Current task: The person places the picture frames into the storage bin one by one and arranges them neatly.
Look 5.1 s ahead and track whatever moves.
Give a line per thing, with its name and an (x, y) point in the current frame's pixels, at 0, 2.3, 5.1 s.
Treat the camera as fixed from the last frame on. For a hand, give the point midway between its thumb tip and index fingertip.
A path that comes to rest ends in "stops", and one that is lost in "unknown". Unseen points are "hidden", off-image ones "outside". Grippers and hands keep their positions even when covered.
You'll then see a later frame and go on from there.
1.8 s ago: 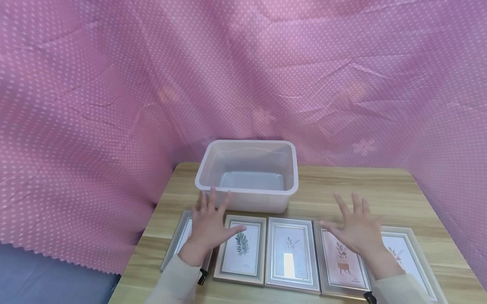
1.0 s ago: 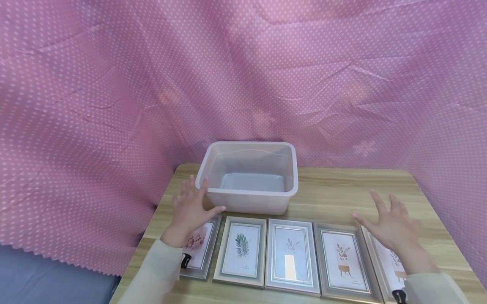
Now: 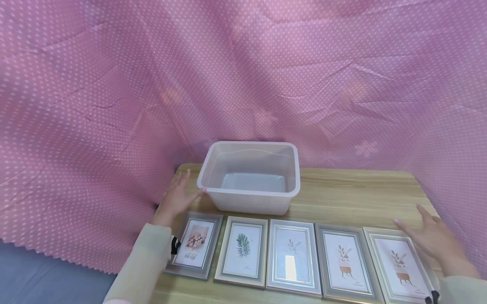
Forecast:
right hand: (407, 212) (409, 238) unknown

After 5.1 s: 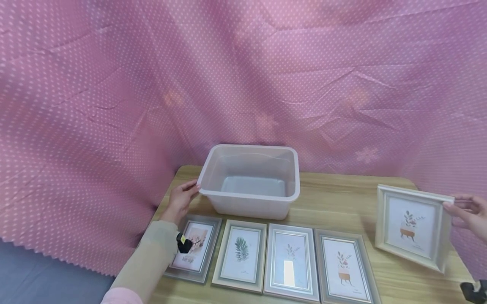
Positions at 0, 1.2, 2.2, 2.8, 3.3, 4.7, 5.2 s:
cream picture frame with plant print: hidden (351, 163) (310, 148) (297, 155) (293, 162) (291, 172) (291, 175)

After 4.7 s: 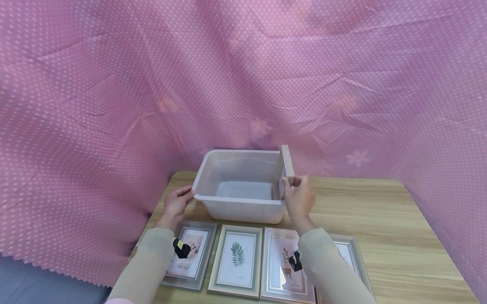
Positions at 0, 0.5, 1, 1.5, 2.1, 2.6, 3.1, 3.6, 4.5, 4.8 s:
right hand: (285, 179) (284, 183) (283, 187) (283, 191) (283, 188) (292, 190) (307, 199) (324, 209) (347, 232) (349, 237)

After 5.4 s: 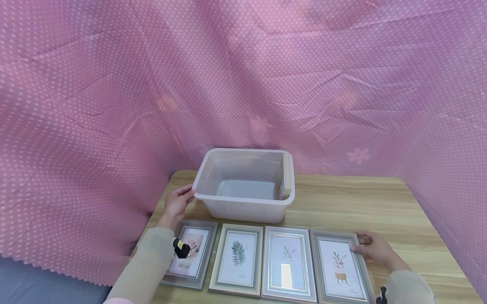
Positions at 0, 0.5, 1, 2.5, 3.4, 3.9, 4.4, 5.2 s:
gray picture frame with plant print: (339, 269) (340, 269) (343, 265) (351, 237) (339, 189) (335, 162) (325, 145) (294, 141)
right hand: (349, 241) (350, 240) (355, 235) (369, 202) (363, 176) (356, 160) (346, 146) (310, 140)

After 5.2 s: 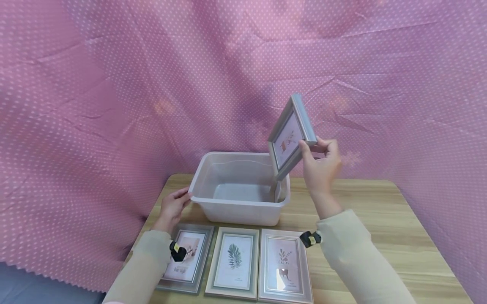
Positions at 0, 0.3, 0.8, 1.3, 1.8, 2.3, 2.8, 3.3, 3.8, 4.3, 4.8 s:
gray picture frame with plant print: (288, 140) (278, 146) (272, 163) (271, 173) (271, 175) stops
right hand: (304, 141) (290, 148) (278, 161) (273, 174) (270, 180) (267, 184) (267, 189) (269, 190) stops

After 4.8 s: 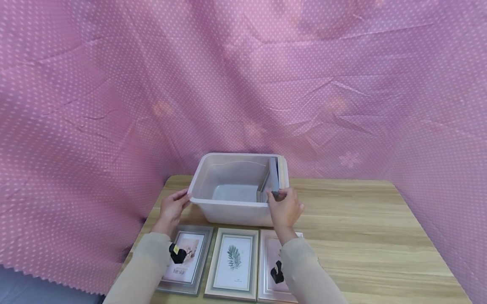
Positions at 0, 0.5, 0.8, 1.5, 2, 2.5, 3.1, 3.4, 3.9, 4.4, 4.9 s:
right hand: (270, 191) (273, 188) (278, 187) (290, 199) (296, 212) (297, 224) (295, 237) (296, 240) (298, 239) stops

